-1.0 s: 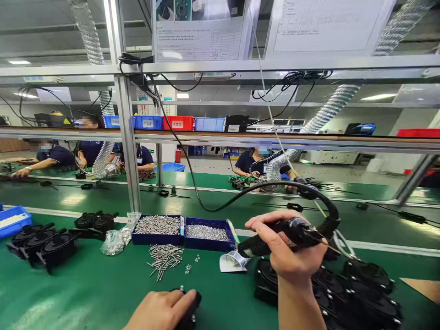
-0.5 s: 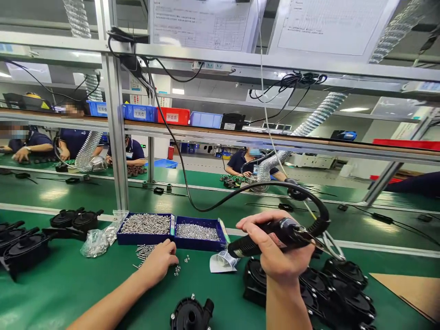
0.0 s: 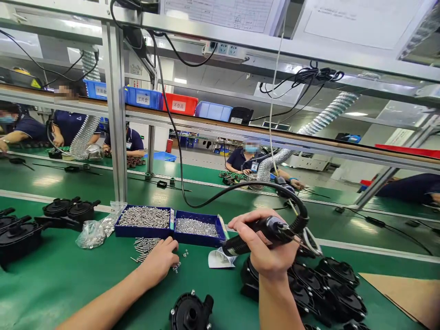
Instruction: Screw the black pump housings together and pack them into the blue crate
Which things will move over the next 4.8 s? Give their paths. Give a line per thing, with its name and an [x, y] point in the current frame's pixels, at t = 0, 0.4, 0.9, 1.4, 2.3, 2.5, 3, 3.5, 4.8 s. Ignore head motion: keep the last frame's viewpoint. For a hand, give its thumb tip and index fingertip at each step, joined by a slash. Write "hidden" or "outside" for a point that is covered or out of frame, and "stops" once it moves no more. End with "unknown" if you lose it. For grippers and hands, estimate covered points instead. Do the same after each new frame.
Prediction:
black electric screwdriver: [256, 237] [244, 236] [243, 236] [228, 245] [209, 248] [211, 246] [222, 235] [221, 237] [205, 249]
black pump housing: [191, 313] [191, 313] [191, 313] [190, 315] [183, 308] [189, 306] [193, 275] [191, 281] [180, 280]
left hand: [174, 259]/[171, 269] [174, 262]/[175, 272] [186, 277]/[185, 284] [198, 295]/[178, 287] [192, 303]/[177, 296] [201, 298]/[186, 300] [179, 272]/[181, 276] [189, 288]/[191, 295] [203, 308]/[185, 303]
right hand: [239, 219]/[243, 222] [228, 220]/[231, 222] [225, 221]/[229, 224] [222, 235]/[225, 229] [198, 243]/[204, 235] [202, 238]/[207, 231] [217, 229]/[220, 227] [216, 232]/[221, 228] [199, 255]/[206, 244]

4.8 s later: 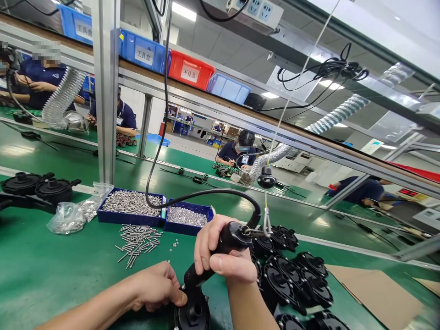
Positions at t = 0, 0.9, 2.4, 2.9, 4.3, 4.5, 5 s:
black electric screwdriver: [214, 257] [213, 260] [223, 258] [219, 256] [206, 251] [204, 253] [202, 254]
black pump housing: [192, 313] [190, 313] [191, 313] [184, 307] stops
left hand: [195, 306]/[174, 297] [187, 305]/[182, 292] [163, 262]/[166, 273] [171, 294]/[167, 291] [181, 306]/[168, 292] [181, 305]/[169, 292] [180, 308]/[169, 287]
right hand: [208, 265]/[214, 248] [207, 293]/[208, 269] [206, 285]/[210, 261] [203, 282]/[204, 261] [195, 251]/[199, 237] [192, 253]/[197, 241] [192, 274]/[198, 254]

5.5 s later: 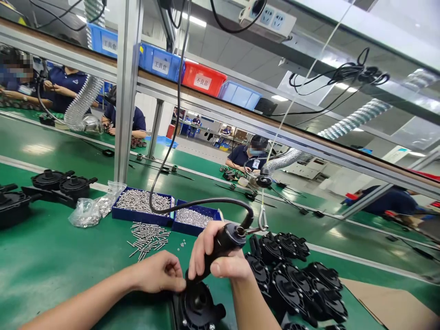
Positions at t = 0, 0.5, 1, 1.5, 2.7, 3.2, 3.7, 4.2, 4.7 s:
black electric screwdriver: [217, 252] [222, 247] [221, 240] [232, 245] [223, 251] [222, 254] [225, 256] [225, 244] [224, 239]
black pump housing: [200, 302] [204, 303] [205, 296] [205, 297] [208, 301] [208, 304] [209, 305] [209, 305] [201, 292]
right hand: [212, 275]/[211, 250] [209, 257]/[213, 241] [204, 228]/[209, 225] [217, 248]/[216, 235] [212, 256]/[211, 244] [210, 267]/[214, 256] [215, 273]/[214, 253] [213, 255]/[211, 234] [211, 237]/[215, 226]

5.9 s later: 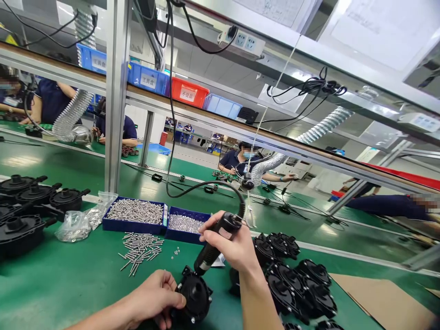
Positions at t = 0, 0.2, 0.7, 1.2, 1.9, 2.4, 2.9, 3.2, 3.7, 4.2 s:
black electric screwdriver: [217, 243] [211, 249] [206, 249] [207, 250] [202, 252] [200, 252] [204, 254] [204, 250] [218, 258] [215, 258]
black pump housing: [192, 297] [188, 297] [185, 294] [184, 295] [184, 295] [196, 293] [208, 301] [202, 299] [189, 282] [193, 279]
left hand: [182, 302]/[174, 292] [183, 303]/[174, 297] [185, 302]/[173, 296] [185, 302]/[173, 297] [189, 300]/[173, 294] [184, 298]/[168, 290] [186, 297]/[170, 290] [184, 292]/[174, 276] [180, 317]/[188, 256] [181, 307]/[194, 261]
right hand: [203, 231]/[206, 229] [200, 241]/[202, 235] [193, 241]/[196, 235] [195, 242]/[197, 236] [188, 250]/[189, 245] [186, 259]/[192, 242] [188, 262]/[191, 246] [195, 246]/[196, 236] [208, 263]/[205, 248] [206, 266]/[203, 253]

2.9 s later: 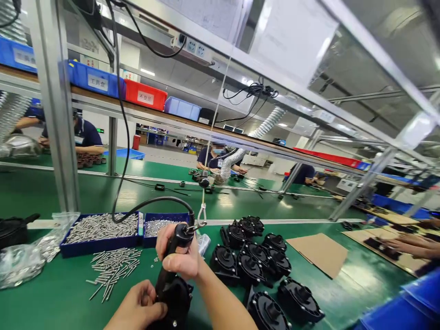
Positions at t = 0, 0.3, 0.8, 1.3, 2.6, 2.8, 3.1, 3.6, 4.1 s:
black electric screwdriver: [173, 257] [173, 253] [184, 257] [182, 257] [186, 256] [190, 256] [185, 255] [234, 246] [258, 243]
black pump housing: [173, 303] [172, 302] [160, 289] [161, 290] [163, 289] [165, 287] [162, 290] [166, 290] [162, 305]
left hand: [166, 304]/[150, 303] [164, 300]/[154, 287] [163, 327]/[165, 262] [163, 316]/[172, 265] [165, 314]/[173, 260] [166, 315]/[173, 267] [167, 314]/[173, 271] [163, 320]/[173, 272] [166, 317]/[163, 284]
right hand: [156, 270]/[161, 253] [163, 251]/[165, 241] [174, 265]/[173, 251] [172, 269]/[172, 256] [178, 270]/[176, 260] [186, 277]/[184, 269] [179, 280]/[180, 266] [250, 227]/[241, 221] [280, 227]/[267, 218]

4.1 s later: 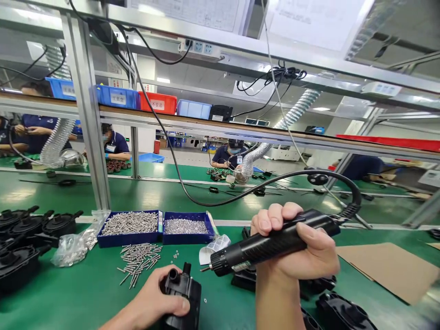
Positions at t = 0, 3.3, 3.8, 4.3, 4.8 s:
black electric screwdriver: [274, 243] [199, 227] [201, 221] stops
black pump housing: [14, 267] outside [96, 301] [105, 294] [105, 294]
left hand: [184, 309]/[182, 279] outside/[16, 252] [94, 275]/[108, 280] [105, 245]/[104, 263] [109, 252]/[103, 266]
right hand: [302, 225]/[286, 216] [191, 219]/[198, 208] [148, 233]/[145, 236] [125, 269]/[123, 268] [102, 275]/[96, 281]

